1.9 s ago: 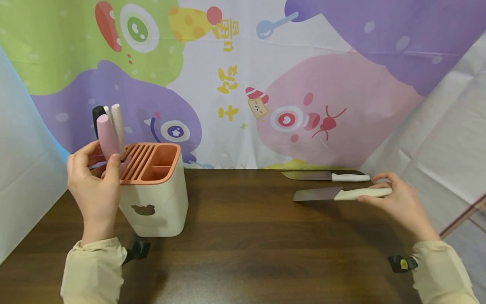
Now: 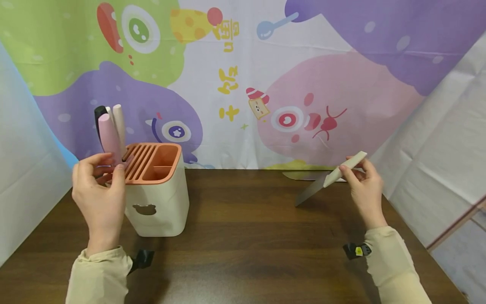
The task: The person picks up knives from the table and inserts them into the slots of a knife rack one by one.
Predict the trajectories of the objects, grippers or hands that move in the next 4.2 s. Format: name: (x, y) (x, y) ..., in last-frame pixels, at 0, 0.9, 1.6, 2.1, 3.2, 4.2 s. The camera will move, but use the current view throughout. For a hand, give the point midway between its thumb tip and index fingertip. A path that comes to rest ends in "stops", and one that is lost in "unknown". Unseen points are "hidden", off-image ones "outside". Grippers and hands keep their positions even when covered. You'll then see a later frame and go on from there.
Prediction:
cream-handled square-tipped knife: (327, 181) (320, 180) (325, 183) (313, 188) (287, 202) (259, 211)
left hand: (118, 158) (156, 158) (172, 162) (181, 167) (212, 181) (248, 195)
right hand: (335, 162) (324, 155) (326, 154) (314, 158) (284, 172) (257, 184)

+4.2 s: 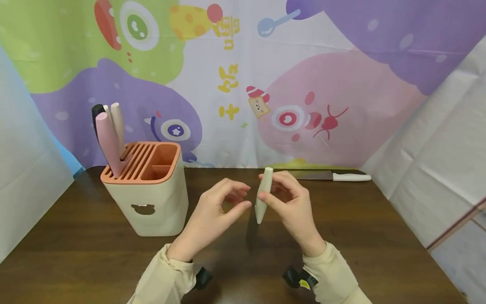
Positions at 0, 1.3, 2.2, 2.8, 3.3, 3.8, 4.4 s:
cream-handled square-tipped knife: (260, 212) (251, 206) (230, 195) (220, 191) (206, 185) (193, 179) (181, 175)
left hand: (248, 195) (252, 199) (231, 186) (219, 185) (205, 182) (191, 175) (174, 167)
right hand: (257, 184) (260, 180) (274, 179) (293, 180) (311, 183) (325, 177) (333, 175)

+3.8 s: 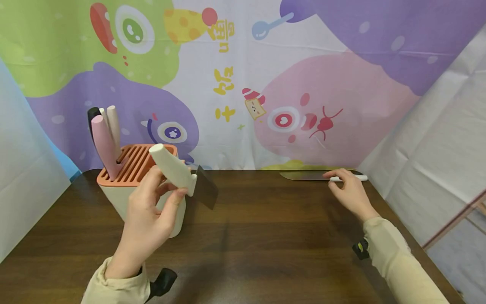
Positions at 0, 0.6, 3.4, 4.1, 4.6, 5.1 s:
cream-handled square-tipped knife: (188, 181) (176, 177) (72, 155) (72, 154) (80, 156) (99, 159)
white-handled chef's knife with metal end cap: (325, 177) (325, 177) (326, 178) (329, 185) stops
left hand: (186, 176) (169, 168) (53, 153) (59, 151) (71, 145) (95, 149)
right hand: (321, 178) (330, 175) (327, 180) (331, 186) (334, 188) (344, 190)

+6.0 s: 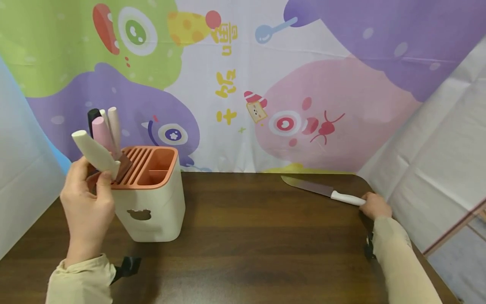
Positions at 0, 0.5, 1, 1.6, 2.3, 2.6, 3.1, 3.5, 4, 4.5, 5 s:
white-handled chef's knife with metal end cap: (330, 193) (329, 194) (329, 193) (329, 192) (328, 189) (326, 188) (323, 184) (321, 181) (315, 176) (308, 173) (300, 172)
right hand: (354, 202) (352, 203) (353, 202) (354, 200) (355, 195) (353, 193) (347, 187) (345, 182) (337, 172) (330, 164) (324, 160)

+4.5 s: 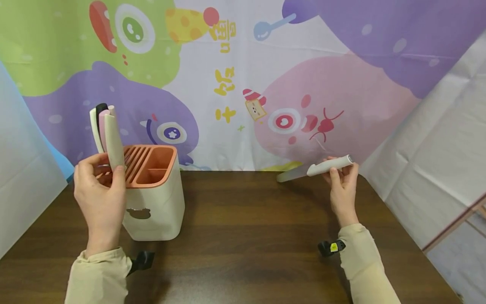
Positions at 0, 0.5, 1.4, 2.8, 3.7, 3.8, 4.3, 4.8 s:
white-handled chef's knife with metal end cap: (308, 171) (299, 170) (291, 180) (260, 199) (252, 203) (251, 204) (246, 201) (233, 196)
left hand: (118, 160) (116, 159) (161, 159) (237, 179) (253, 189) (253, 189) (249, 188) (233, 181)
right hand: (329, 162) (323, 157) (306, 155) (261, 160) (250, 168) (248, 169) stops

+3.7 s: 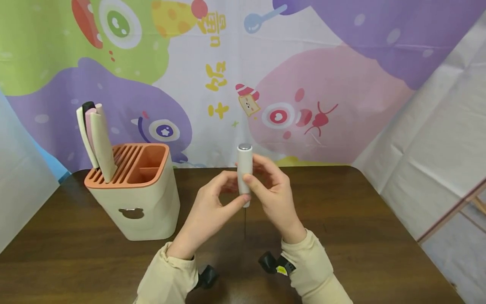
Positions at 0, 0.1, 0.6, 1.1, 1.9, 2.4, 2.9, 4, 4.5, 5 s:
white-handled chef's knife with metal end cap: (245, 201) (244, 202) (239, 199) (226, 194) (202, 173) (180, 167) (156, 157) hidden hidden (83, 160)
left hand: (246, 186) (246, 187) (242, 186) (226, 179) (198, 164) (177, 160) (151, 152) unknown
right hand: (242, 165) (240, 166) (239, 170) (241, 169) (223, 180) (202, 197) (177, 203) (163, 185) stops

